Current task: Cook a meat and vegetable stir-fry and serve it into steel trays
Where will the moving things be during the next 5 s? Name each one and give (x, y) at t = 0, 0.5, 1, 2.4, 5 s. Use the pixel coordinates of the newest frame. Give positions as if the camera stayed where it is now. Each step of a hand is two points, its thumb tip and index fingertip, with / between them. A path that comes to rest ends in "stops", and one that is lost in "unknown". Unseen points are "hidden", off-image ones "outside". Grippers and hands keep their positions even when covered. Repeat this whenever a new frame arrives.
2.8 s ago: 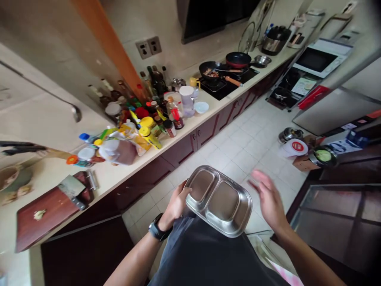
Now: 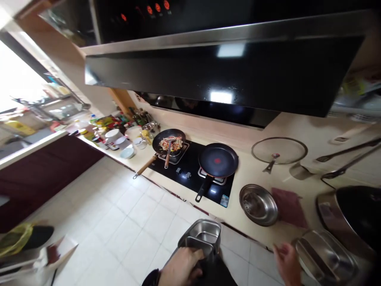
steel two-compartment tray: (201, 241) (198, 243) (163, 220) (145, 167) (152, 142)
metal spatula with wooden handle: (168, 153) (168, 153) (168, 153) (178, 141) (168, 138)
left hand: (199, 278)/(209, 268) (205, 283)/(211, 282) (141, 234)/(146, 222) (134, 169)/(144, 166) (150, 140)/(149, 140)
right hand: (275, 243)/(280, 244) (231, 235)/(224, 242) (169, 236)/(168, 230) (172, 146)/(176, 143) (161, 139)/(167, 139)

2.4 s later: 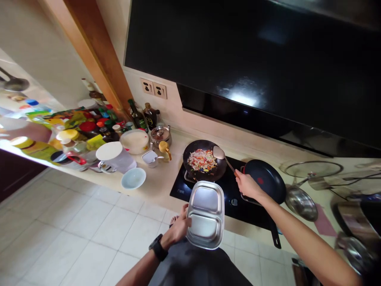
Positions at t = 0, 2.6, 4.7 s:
steel two-compartment tray: (205, 214) (210, 174) (206, 220)
metal spatula with wooden handle: (228, 163) (233, 168) (211, 173)
left hand: (191, 222)/(197, 210) (205, 170)/(201, 170) (195, 219)/(198, 223)
right hand: (237, 177)/(235, 170) (251, 181)/(242, 173) (219, 179)/(216, 175)

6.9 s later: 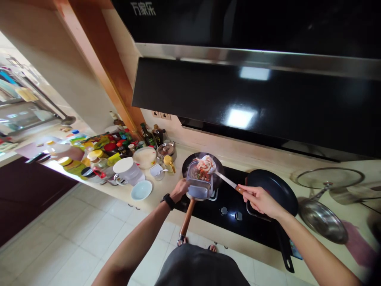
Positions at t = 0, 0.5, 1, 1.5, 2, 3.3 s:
steel two-compartment tray: (200, 180) (205, 180) (201, 179) (195, 184) (189, 187) (158, 206)
metal spatula with wooden handle: (226, 180) (229, 180) (228, 182) (223, 183) (214, 187) (226, 182)
left hand: (193, 182)/(189, 185) (195, 186)/(193, 188) (192, 187)/(190, 188) (184, 193)/(186, 192) (178, 198)/(181, 196) (150, 217)/(151, 218)
right hand: (241, 192)/(235, 186) (252, 198)/(238, 187) (251, 208)/(239, 193) (242, 207)/(233, 193) (233, 213)/(225, 199) (234, 200)/(233, 191)

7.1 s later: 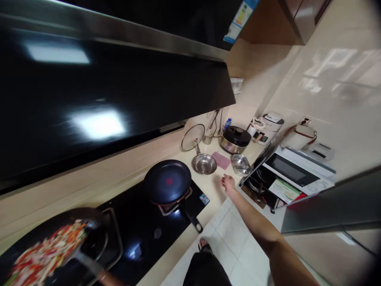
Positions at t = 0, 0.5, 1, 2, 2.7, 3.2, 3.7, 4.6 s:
steel two-compartment tray: (240, 164) (240, 164) (180, 227) (145, 284) outside outside outside outside
metal spatula with wooden handle: (92, 265) (92, 265) (92, 265) (84, 221) (74, 220) (67, 220) (85, 225) (76, 257)

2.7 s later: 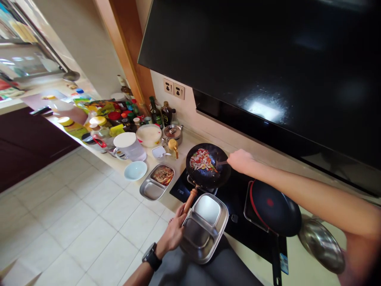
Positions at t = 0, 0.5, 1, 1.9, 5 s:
steel two-compartment tray: (204, 227) (204, 225) (204, 228) (195, 219) (200, 175)
metal spatula with wooden handle: (234, 164) (235, 161) (231, 169) (214, 175) (224, 179)
left hand: (186, 227)/(195, 217) (187, 228)/(194, 222) (188, 224)/(195, 221) (181, 225)/(191, 206) (191, 178)/(188, 183)

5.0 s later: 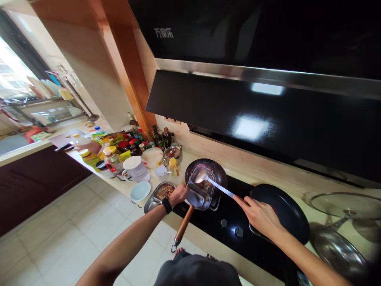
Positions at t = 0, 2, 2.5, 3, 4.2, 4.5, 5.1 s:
steel two-compartment tray: (200, 188) (203, 233) (203, 235) (201, 237) (200, 225) (201, 226) (200, 209)
metal spatula with wooden handle: (219, 188) hidden (219, 182) (210, 185) (227, 191) (231, 192) (225, 189)
left hand: (190, 189)/(187, 194) (190, 233)/(195, 230) (188, 234)/(194, 229) (184, 236)/(193, 228) (184, 232)/(192, 214) (185, 233)/(193, 214) (186, 219)/(191, 212)

